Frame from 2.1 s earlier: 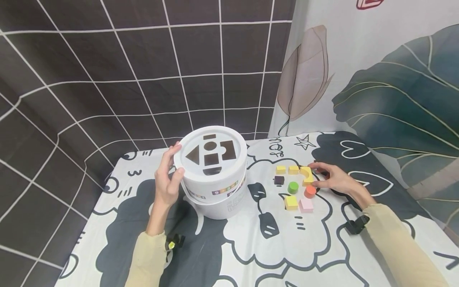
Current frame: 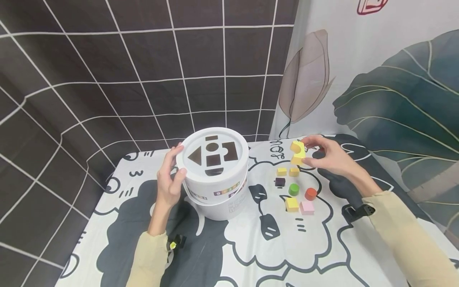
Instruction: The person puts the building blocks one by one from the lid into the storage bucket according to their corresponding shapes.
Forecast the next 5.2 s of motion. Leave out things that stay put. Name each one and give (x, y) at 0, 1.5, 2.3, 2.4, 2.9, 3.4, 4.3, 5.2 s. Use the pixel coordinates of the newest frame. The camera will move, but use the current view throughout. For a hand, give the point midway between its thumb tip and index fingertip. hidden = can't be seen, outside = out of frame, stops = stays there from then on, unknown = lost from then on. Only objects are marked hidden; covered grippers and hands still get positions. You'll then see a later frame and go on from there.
yellow arch block: (299, 152) (248, 139) (233, 144) (232, 145) (231, 147) hidden hidden hidden
right hand: (306, 151) (257, 137) (240, 142) (239, 143) (238, 144) (245, 140) (306, 153) (323, 174)

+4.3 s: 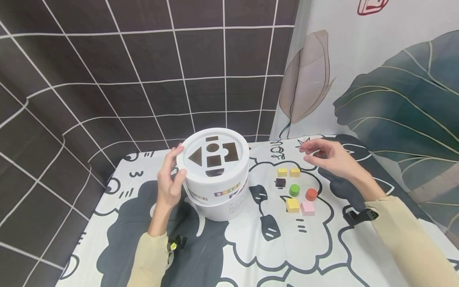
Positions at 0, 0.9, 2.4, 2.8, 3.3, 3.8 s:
right hand: (306, 154) (324, 174) (321, 191) (319, 193) (317, 195) (316, 196)

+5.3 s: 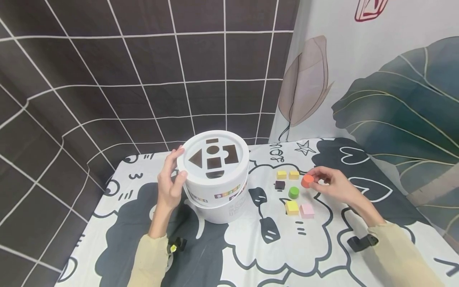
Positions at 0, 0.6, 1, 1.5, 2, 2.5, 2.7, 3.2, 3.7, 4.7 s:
orange cylinder block: (308, 181) (295, 166) (287, 159) (273, 150) (258, 144) (242, 143) (236, 142) (223, 142) (215, 144) hidden
right hand: (314, 182) (300, 166) (293, 158) (278, 150) (263, 144) (247, 142) (241, 140) (228, 141) (220, 143) (242, 137)

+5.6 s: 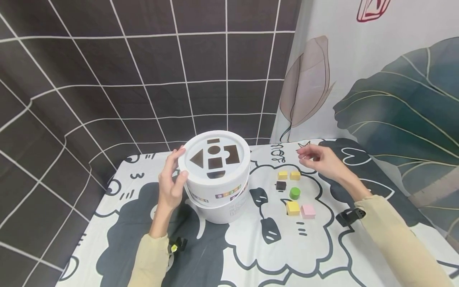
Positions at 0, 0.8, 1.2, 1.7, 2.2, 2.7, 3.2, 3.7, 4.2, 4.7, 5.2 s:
small yellow rectangular block: (295, 175) (295, 175) (295, 175) (295, 175) (295, 175) (295, 175) (295, 171) (289, 162) (281, 152) (271, 140) (252, 132)
right hand: (304, 158) (308, 172) (306, 173) (304, 174) (303, 175) (303, 176) (302, 171) (298, 162) (289, 151) (279, 139) (260, 131)

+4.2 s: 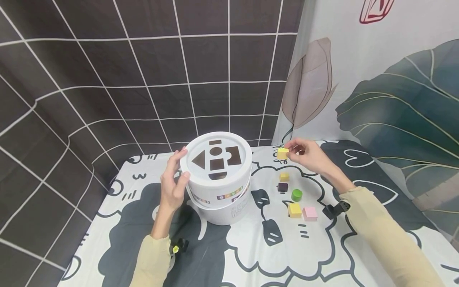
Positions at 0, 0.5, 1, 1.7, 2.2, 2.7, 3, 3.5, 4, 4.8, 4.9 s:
small yellow rectangular block: (283, 153) (273, 142) (254, 133) (226, 134) (216, 136) (215, 138) hidden hidden hidden hidden hidden
right hand: (291, 153) (281, 140) (262, 132) (234, 132) (224, 134) (222, 136) (228, 134) (265, 137) (295, 157) (320, 194) (321, 196)

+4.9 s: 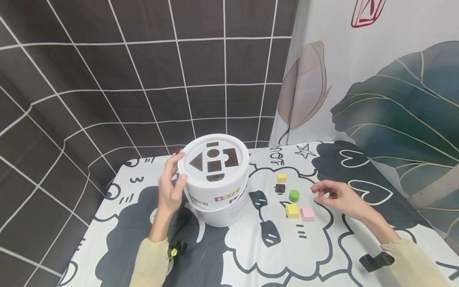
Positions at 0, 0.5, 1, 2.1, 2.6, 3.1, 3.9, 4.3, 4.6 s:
pink cube block: (307, 214) (307, 214) (307, 214) (309, 213) (307, 203) (299, 188) (276, 162) (256, 155) (238, 154)
right hand: (318, 196) (319, 206) (317, 215) (316, 213) (314, 203) (307, 188) (285, 162) (264, 154) (246, 153)

